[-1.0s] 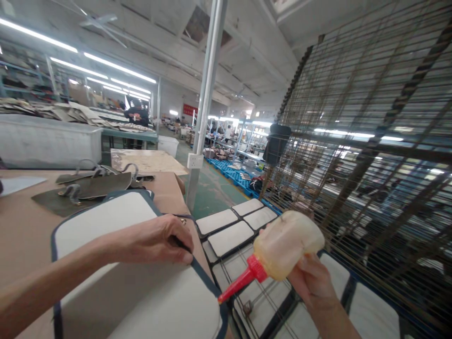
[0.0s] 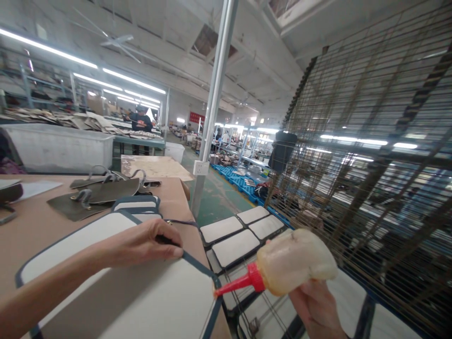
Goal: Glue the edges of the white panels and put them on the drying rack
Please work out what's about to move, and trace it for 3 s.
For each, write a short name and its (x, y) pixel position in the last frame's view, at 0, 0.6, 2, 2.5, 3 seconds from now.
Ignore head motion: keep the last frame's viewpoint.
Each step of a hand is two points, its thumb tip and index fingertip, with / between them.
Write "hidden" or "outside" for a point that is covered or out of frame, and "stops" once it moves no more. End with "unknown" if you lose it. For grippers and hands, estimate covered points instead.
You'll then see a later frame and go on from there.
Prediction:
glue bottle with red nozzle: (291, 263) (287, 265) (285, 280) hidden hidden
white panel with dark border: (125, 293) (122, 290) (116, 297) (140, 279) (158, 269)
right hand: (303, 274)/(290, 237) (298, 276)/(289, 239) (281, 293)/(282, 278) unknown

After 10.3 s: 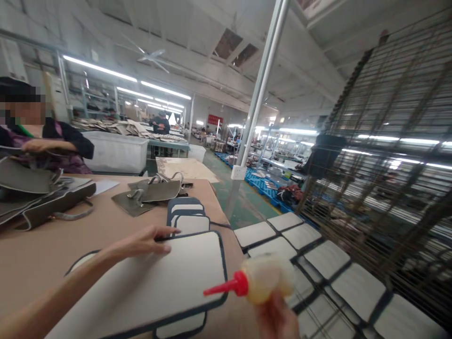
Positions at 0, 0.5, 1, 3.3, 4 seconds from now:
glue bottle with red nozzle: (253, 259) (268, 250) (270, 256) (273, 275) (266, 278)
white panel with dark border: (145, 287) (116, 319) (101, 333) (130, 302) (147, 301)
left hand: (170, 251)/(183, 239) (150, 271)/(171, 262) (137, 279)/(163, 269) (141, 266)/(160, 255) (150, 265)/(162, 256)

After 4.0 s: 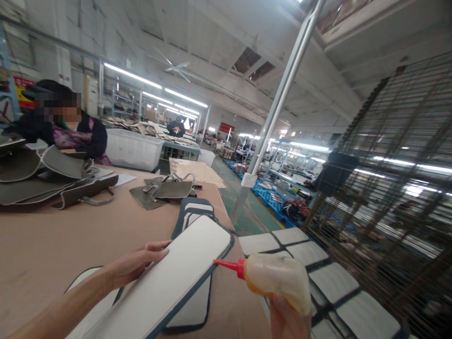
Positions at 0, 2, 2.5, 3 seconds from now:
glue bottle with red nozzle: (274, 277) hidden (263, 251) outside
white panel with dark border: (161, 284) (164, 277) (197, 271) (281, 289)
left hand: (171, 250)/(177, 245) (177, 228)/(178, 228) (199, 241)/(201, 241) (272, 278)/(267, 265)

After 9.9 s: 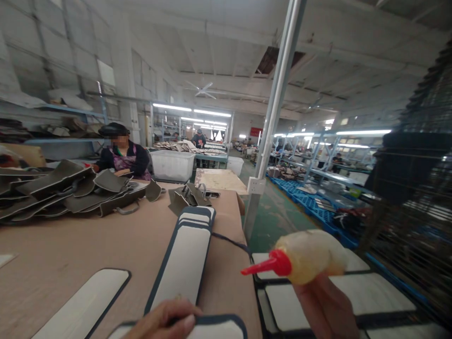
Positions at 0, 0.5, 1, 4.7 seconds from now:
glue bottle with red nozzle: (308, 256) (261, 259) (250, 278) (272, 313)
white panel with dark border: (201, 331) (137, 278) (105, 291) (110, 312)
left hand: (196, 313)/(200, 325) (175, 276)/(173, 285) (156, 290)/(145, 304) (147, 246)/(143, 253)
right hand: (319, 262)/(314, 240) (265, 268)/(267, 231) (255, 283)/(255, 246) (272, 335)/(290, 301)

